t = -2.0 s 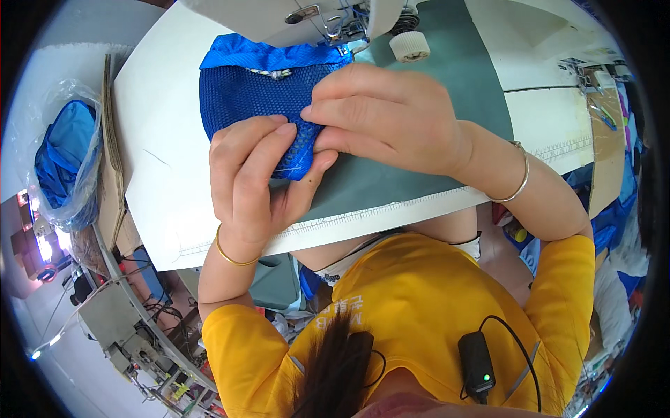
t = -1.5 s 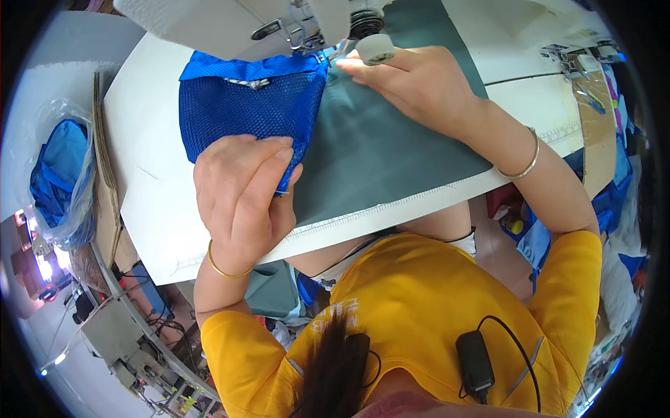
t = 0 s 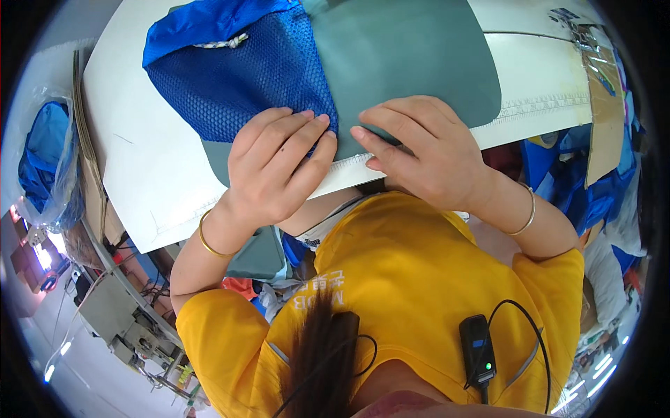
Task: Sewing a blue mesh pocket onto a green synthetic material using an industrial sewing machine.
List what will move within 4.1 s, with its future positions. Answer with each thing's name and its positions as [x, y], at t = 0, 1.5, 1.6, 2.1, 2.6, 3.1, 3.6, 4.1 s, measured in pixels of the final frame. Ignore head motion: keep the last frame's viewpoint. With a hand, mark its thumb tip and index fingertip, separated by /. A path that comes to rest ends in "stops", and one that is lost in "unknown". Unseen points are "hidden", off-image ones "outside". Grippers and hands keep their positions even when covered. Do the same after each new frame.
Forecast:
blue mesh pocket: [246, 71] [244, 75] [243, 77] [243, 79] [243, 83] [250, 81] [256, 81] [240, 76]
green synthetic sheet: [361, 63] [351, 67] [351, 66] [346, 64] [334, 66] [348, 70] [361, 70] [347, 62]
left hand: [316, 158]/[330, 132] [313, 153]/[322, 132] [313, 157]/[320, 132] [302, 137]/[308, 123] [312, 134]/[316, 121] [325, 155]/[332, 131] [317, 144]/[329, 129] [287, 134]/[292, 120]
right hand: [379, 165]/[366, 135] [375, 168]/[372, 145] [375, 169]/[372, 144] [375, 170]/[368, 144] [381, 160]/[383, 142] [372, 168]/[378, 146] [369, 173]/[377, 150] [414, 147]/[429, 141]

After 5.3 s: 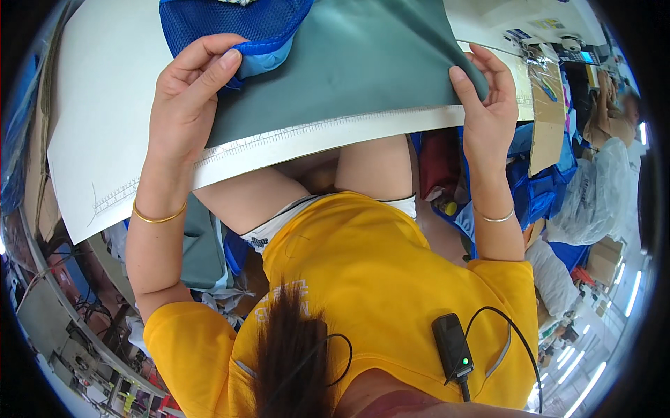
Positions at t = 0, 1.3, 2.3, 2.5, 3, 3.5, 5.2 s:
blue mesh pocket: [234, 23] [238, 23] [245, 33] [252, 35] [243, 21] stops
green synthetic sheet: [335, 44] [334, 46] [336, 51] [337, 35] [337, 35] [337, 35] [325, 26]
left hand: [229, 60]/[245, 39] [241, 71]/[251, 56] [297, 118]/[313, 96] [297, 116]/[311, 93] [308, 33]/[316, 13] [317, 40]/[306, 8] [317, 30]/outside
right hand: [450, 70]/[469, 46] [359, 149]/[353, 112] [349, 156]/[343, 117] [346, 119]/[348, 98] [307, 74]/[317, 94] [312, 75]/[324, 104] [346, 66]/[334, 28]

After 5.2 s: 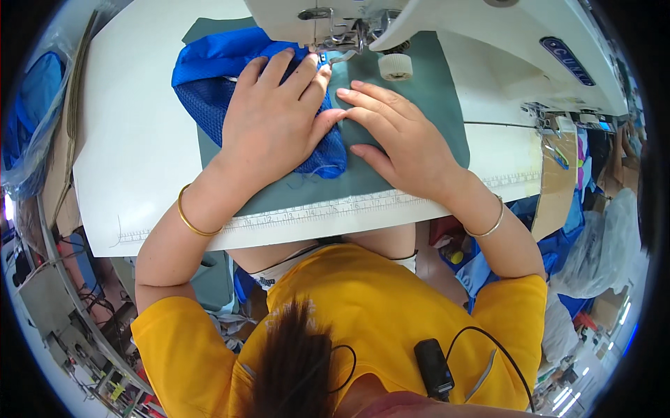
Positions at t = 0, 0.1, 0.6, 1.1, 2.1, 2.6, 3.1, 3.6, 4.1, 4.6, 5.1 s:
blue mesh pocket: [256, 96] [258, 96] [253, 96] [235, 88] [257, 90] [261, 102] [259, 95] [260, 87] [263, 91] [258, 97] [259, 102]
green synthetic sheet: [340, 104] [342, 104] [344, 100] [356, 103] [356, 103] [356, 103] [356, 103] [356, 103] [356, 103] [356, 111] [351, 115]
left hand: [332, 109]/[323, 72] [331, 110]/[322, 73] [325, 106]/[319, 77] [287, 93]/[286, 65] [272, 138]/[272, 103] [300, 188]/[298, 148] [300, 166]/[308, 145] [286, 140]/[297, 121] [301, 143]/[308, 133] [311, 179]/[325, 159] [311, 184]/[324, 164]
right hand: [357, 148]/[347, 111] [357, 146]/[347, 109] [323, 180]/[325, 160] [300, 160]/[311, 158] [440, 231]/[440, 232] [396, 209]/[408, 204] [360, 153]/[356, 142] [320, 138]/[315, 114] [324, 139]/[320, 118] [367, 204]/[358, 179] [362, 207]/[358, 182]

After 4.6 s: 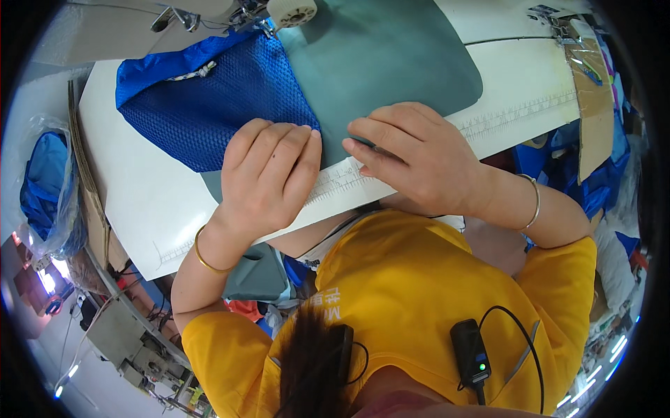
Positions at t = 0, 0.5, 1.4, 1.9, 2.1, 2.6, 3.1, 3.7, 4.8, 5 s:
blue mesh pocket: [220, 99] [223, 103] [225, 104] [221, 106] [221, 101] [226, 101] [217, 85] [202, 69] [199, 71] [198, 73]
green synthetic sheet: [335, 71] [331, 78] [336, 76] [330, 69] [324, 64] [312, 66] [305, 53] [299, 41] stops
left hand: [306, 159]/[311, 134] [307, 164]/[311, 140] [318, 167]/[325, 136] [323, 170]/[325, 147] [310, 131]/[311, 100] [304, 119]/[305, 90] [295, 93]/[295, 68] [282, 69]/[276, 57] [290, 97]/[287, 81] [287, 102]/[286, 81]
right hand: [377, 169]/[357, 145] [373, 173]/[356, 148] [376, 171]/[357, 146] [359, 155]/[336, 131] [363, 154]/[334, 126] [362, 164]/[332, 133] [351, 133]/[321, 105] [330, 104]/[306, 81] [332, 100]/[318, 73] [330, 100]/[315, 72]

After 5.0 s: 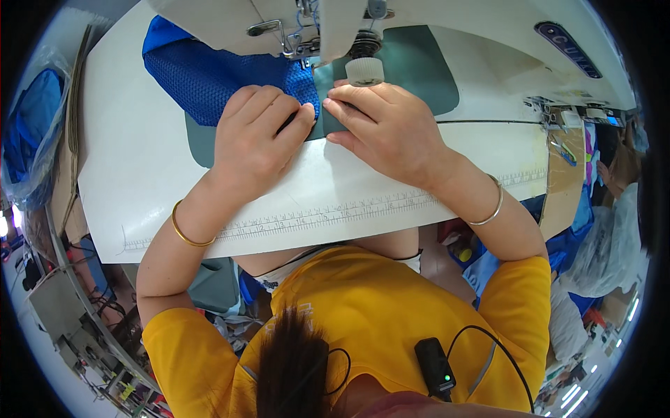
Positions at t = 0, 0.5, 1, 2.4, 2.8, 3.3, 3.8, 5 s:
blue mesh pocket: [228, 73] [228, 79] [221, 60] stops
green synthetic sheet: [325, 79] [324, 82] [317, 63] [319, 76] stops
left hand: [299, 130]/[307, 111] [301, 130]/[307, 109] [297, 108]/[302, 93] [295, 106]/[301, 92] [289, 88]/[287, 78] [289, 86]/[288, 77] [284, 81]/[280, 73] [286, 77]/[285, 68]
right hand: [336, 138]/[333, 111] [337, 142]/[332, 111] [333, 115]/[324, 85] [335, 123]/[332, 101] [338, 127]/[343, 106] [342, 124]/[357, 108] [342, 110]/[354, 102] [339, 125]/[357, 111]

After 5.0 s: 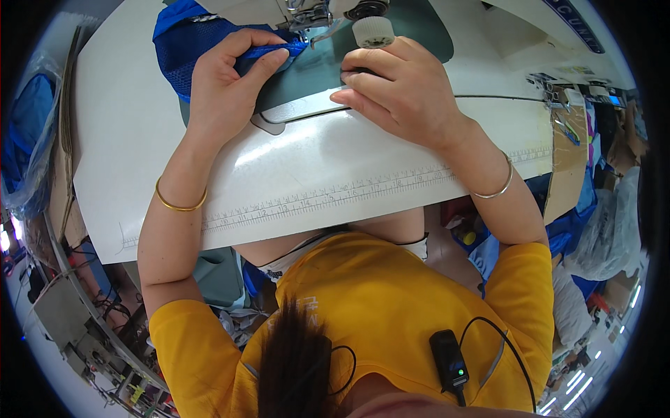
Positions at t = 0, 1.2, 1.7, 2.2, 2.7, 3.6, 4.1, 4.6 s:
left hand: [282, 55]/[280, 47] [286, 55]/[281, 43] [283, 58]/[282, 47] [280, 68]/[276, 57] [288, 91]/[297, 75] [292, 93]/[304, 74] stops
right hand: [340, 102]/[358, 88] [337, 83]/[330, 50] [347, 93]/[358, 76] [341, 103]/[352, 86] [341, 109]/[350, 87] [347, 51]/[329, 39] [343, 53]/[323, 49] [343, 41]/[330, 42]

